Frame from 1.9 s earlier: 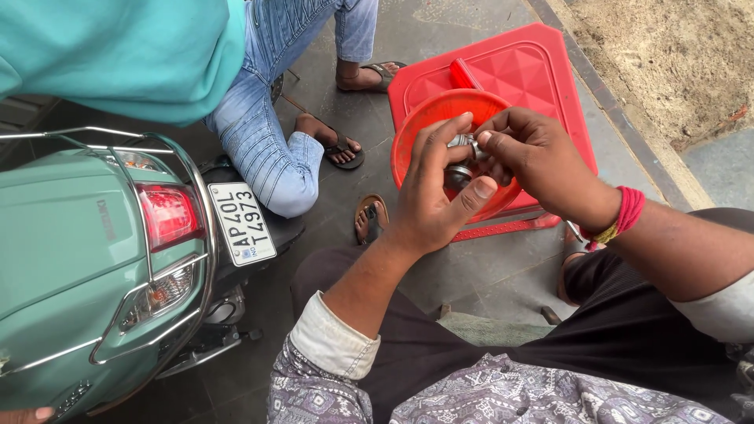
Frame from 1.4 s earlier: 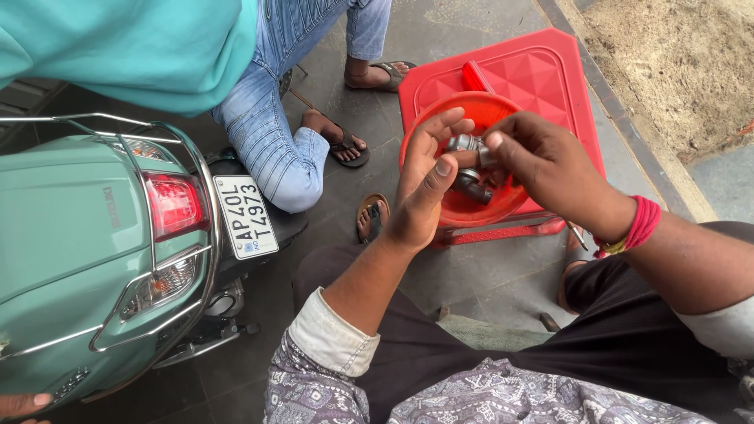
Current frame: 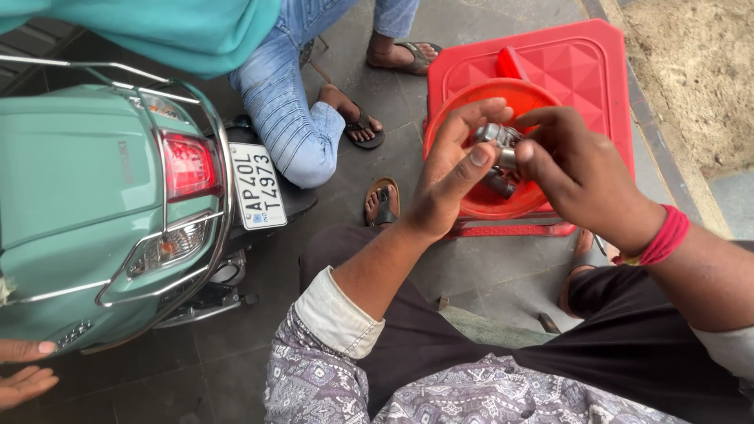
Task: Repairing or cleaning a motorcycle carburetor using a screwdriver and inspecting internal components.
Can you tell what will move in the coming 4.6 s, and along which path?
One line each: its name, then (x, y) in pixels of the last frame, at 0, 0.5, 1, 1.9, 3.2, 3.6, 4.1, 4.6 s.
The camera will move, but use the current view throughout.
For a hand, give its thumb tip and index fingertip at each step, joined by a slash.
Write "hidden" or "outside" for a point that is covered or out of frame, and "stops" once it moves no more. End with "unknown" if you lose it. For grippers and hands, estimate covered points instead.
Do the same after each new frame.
small silver metal sleeve ring: (508, 157) (506, 159) (506, 158) (507, 156) (518, 161) (513, 165) (507, 172) (505, 171)
left hand: (482, 152)/(495, 112) (481, 152)/(499, 110) (481, 151)/(499, 120) (491, 170)/(508, 118) (486, 180)/(502, 97) (476, 184)/(489, 88) (478, 189)/(495, 96) (468, 170)/(492, 97)
right hand: (520, 153)/(531, 121) (515, 157)/(518, 132) (533, 142)/(521, 136) (519, 152)/(524, 126) (515, 176)/(529, 116) (512, 184)/(530, 130) (516, 168)/(523, 131) (517, 175)/(525, 141)

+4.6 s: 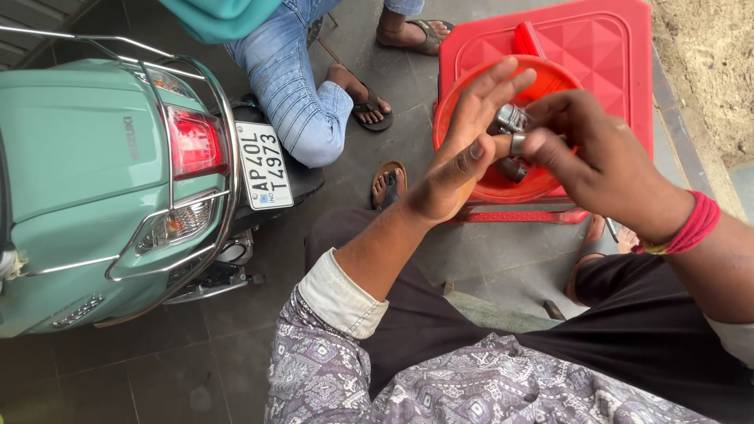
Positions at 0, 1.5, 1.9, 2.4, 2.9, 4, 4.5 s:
small silver metal sleeve ring: (517, 145) (521, 127) (518, 130) (519, 134) (515, 134) (521, 135) (522, 134)
left hand: (478, 141)/(505, 65) (492, 121)/(505, 91) (486, 114)/(501, 93) (485, 111)/(502, 88) (489, 112)/(503, 87) stops
right hand: (529, 150)/(539, 114) (541, 118)/(540, 117) (522, 143)/(527, 113) (521, 145)/(520, 124) (518, 146)/(527, 117) (519, 143)/(528, 120) (516, 150)/(525, 120)

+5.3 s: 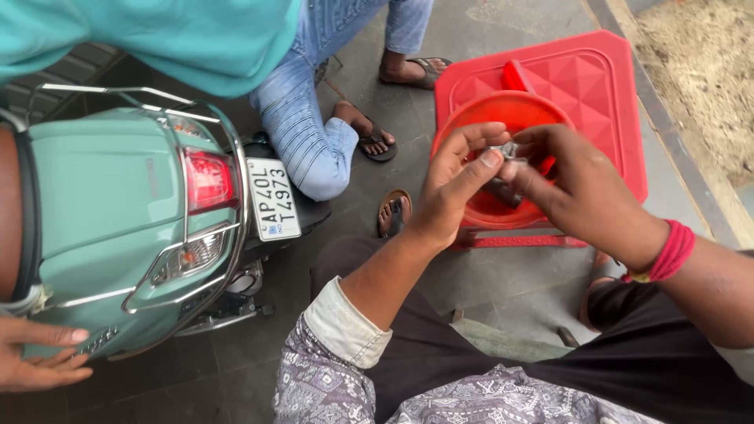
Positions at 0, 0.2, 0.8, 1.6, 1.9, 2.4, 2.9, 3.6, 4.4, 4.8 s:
small silver metal sleeve ring: (511, 163) (521, 166) (527, 165) (517, 164) (531, 153) (520, 158) (525, 154) (517, 148) stops
left hand: (489, 155)/(500, 128) (486, 151)/(499, 126) (481, 149)/(494, 127) (485, 152)/(498, 131) (488, 151)/(495, 132) (498, 163)/(508, 138) (498, 164)/(508, 137) (498, 161)/(512, 131) (498, 158)/(513, 130) (505, 161)/(518, 135)
right hand: (511, 178)/(521, 137) (511, 180)/(514, 151) (511, 177)/(515, 159) (514, 184)/(526, 141) (527, 168)/(534, 146) (537, 143)/(536, 134) (520, 169)/(537, 133) (519, 166)/(535, 133) (522, 173)/(529, 148) (528, 156)/(538, 140)

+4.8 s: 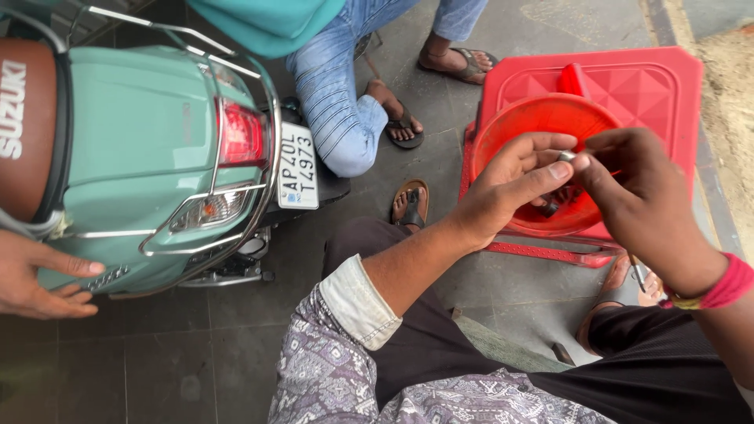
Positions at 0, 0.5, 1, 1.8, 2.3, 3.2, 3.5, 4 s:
small silver metal sleeve ring: (567, 157) (572, 160) (573, 165) (578, 163) (564, 173) (547, 169) (552, 173) (560, 179)
left hand: (558, 167)/(572, 142) (549, 160)/(569, 145) (549, 164)/(573, 155) (571, 202)/(585, 145) (555, 183)/(571, 151) (541, 168)/(554, 155) (533, 166)/(542, 161) (540, 161)/(547, 161)
right hand: (580, 166)/(592, 151) (574, 170)/(584, 155) (571, 179)/(591, 154) (584, 171)/(572, 161) (581, 152)/(562, 197) (555, 196)/(540, 185) (548, 211)/(540, 192) (573, 222)/(568, 198)

